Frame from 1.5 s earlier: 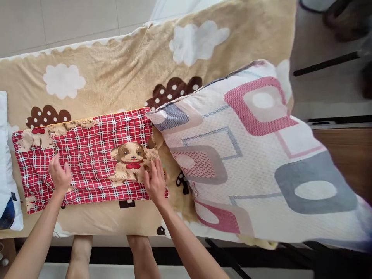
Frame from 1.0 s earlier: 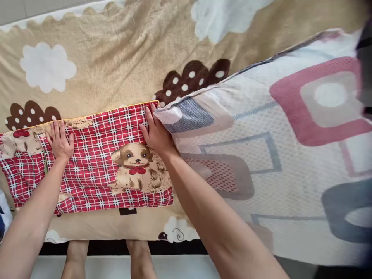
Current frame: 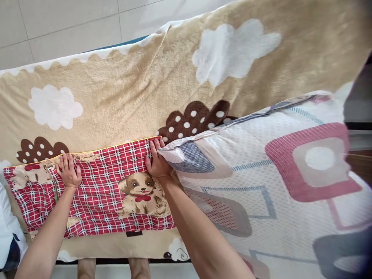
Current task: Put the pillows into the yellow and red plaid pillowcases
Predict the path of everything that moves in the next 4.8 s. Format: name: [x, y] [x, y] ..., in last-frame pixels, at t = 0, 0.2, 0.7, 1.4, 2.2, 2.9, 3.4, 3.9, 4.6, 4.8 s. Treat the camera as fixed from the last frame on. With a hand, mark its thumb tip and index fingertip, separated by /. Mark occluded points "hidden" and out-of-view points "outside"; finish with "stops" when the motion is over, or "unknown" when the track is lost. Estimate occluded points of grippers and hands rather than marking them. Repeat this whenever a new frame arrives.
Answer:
left hand: [79, 165]/[70, 154] [79, 165]/[70, 154] [79, 167]/[72, 156] [80, 166]/[73, 155] [78, 166]/[71, 155] [90, 194]/[86, 184] [97, 193]/[94, 182] [63, 211]/[58, 202] [57, 225]/[49, 215] [56, 225]/[45, 220]
right hand: [147, 156]/[150, 140] [146, 156]/[150, 140] [147, 158]/[150, 142] [147, 155]/[147, 140] [145, 155]/[147, 143] [145, 154]/[147, 141] [118, 199]/[113, 196] [151, 203]/[150, 202] unknown

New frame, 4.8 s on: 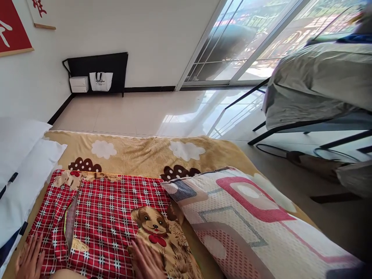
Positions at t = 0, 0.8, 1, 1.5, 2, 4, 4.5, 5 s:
left hand: [43, 253]/[42, 233] [60, 205]/[62, 192] [67, 185]/[69, 176] [66, 198]/[64, 187] [47, 237]/[45, 223] [70, 247]/[75, 232] [59, 243]/[55, 226] [57, 245]/[56, 226]
right hand: [137, 265]/[133, 244] [83, 205]/[84, 190] [77, 193]/[77, 182] [90, 187]/[86, 178] [52, 247]/[46, 230] [155, 214]/[152, 200] unknown

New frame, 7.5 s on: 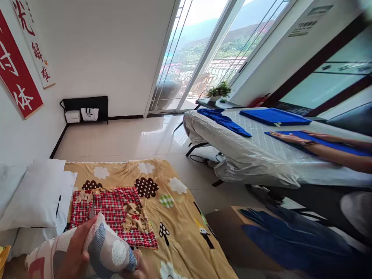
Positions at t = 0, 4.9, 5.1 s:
white pillow with pink and gray squares: [78, 252] [79, 221] [70, 217]
left hand: [93, 244]/[98, 219] [84, 232]/[85, 224] [79, 234]/[80, 226]
right hand: [114, 270]/[115, 266] [103, 222]/[100, 205] [122, 220]/[117, 213]

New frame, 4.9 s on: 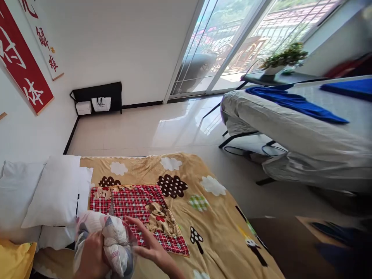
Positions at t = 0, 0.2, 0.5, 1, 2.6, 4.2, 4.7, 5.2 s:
red plaid pillowcase with puppy print: [134, 208] [134, 208] [143, 214] [144, 218] [164, 229] [172, 214] [173, 219] [165, 220]
white pillow with pink and gray squares: [105, 244] [90, 242] [85, 226] [88, 227] [108, 227] hidden [125, 217] [114, 222]
left hand: [110, 252]/[109, 240] [103, 249]/[103, 238] [113, 220]/[111, 218] [110, 222]/[109, 220] [121, 228]/[120, 229] unknown
right hand: [134, 247]/[126, 219] [153, 237]/[145, 226] [128, 225]/[122, 225] [130, 241]/[124, 236] [226, 258]/[229, 264] [151, 225]/[151, 229] [153, 225]/[153, 229] [138, 225]/[140, 229]

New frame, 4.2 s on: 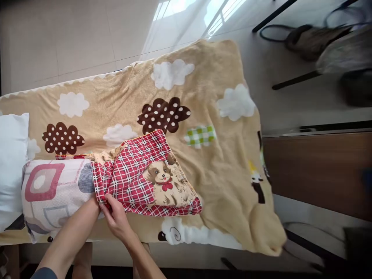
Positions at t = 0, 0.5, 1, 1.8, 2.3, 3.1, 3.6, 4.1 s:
red plaid pillowcase with puppy print: [142, 177] [143, 179] [131, 185] [119, 211] hidden hidden hidden hidden
white pillow with pink and gray squares: hidden [68, 189] [61, 191] [41, 230] hidden hidden hidden hidden
right hand: [103, 202]/[103, 206] [111, 193]/[111, 195] [87, 199]/[89, 203] [71, 211]/[72, 205] unknown

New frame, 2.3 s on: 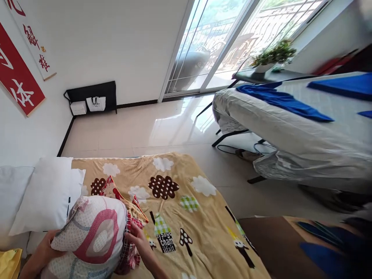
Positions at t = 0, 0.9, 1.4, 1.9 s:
red plaid pillowcase with puppy print: [133, 229] [128, 245] [143, 258] [134, 245]
white pillow with pink and gray squares: [90, 236] [78, 266] [81, 270] [85, 271]
left hand: [69, 251]/[68, 241] outside outside outside
right hand: [126, 234]/[123, 225] [118, 221]/[118, 221] [129, 220]/[129, 214] [122, 221]/[120, 215]

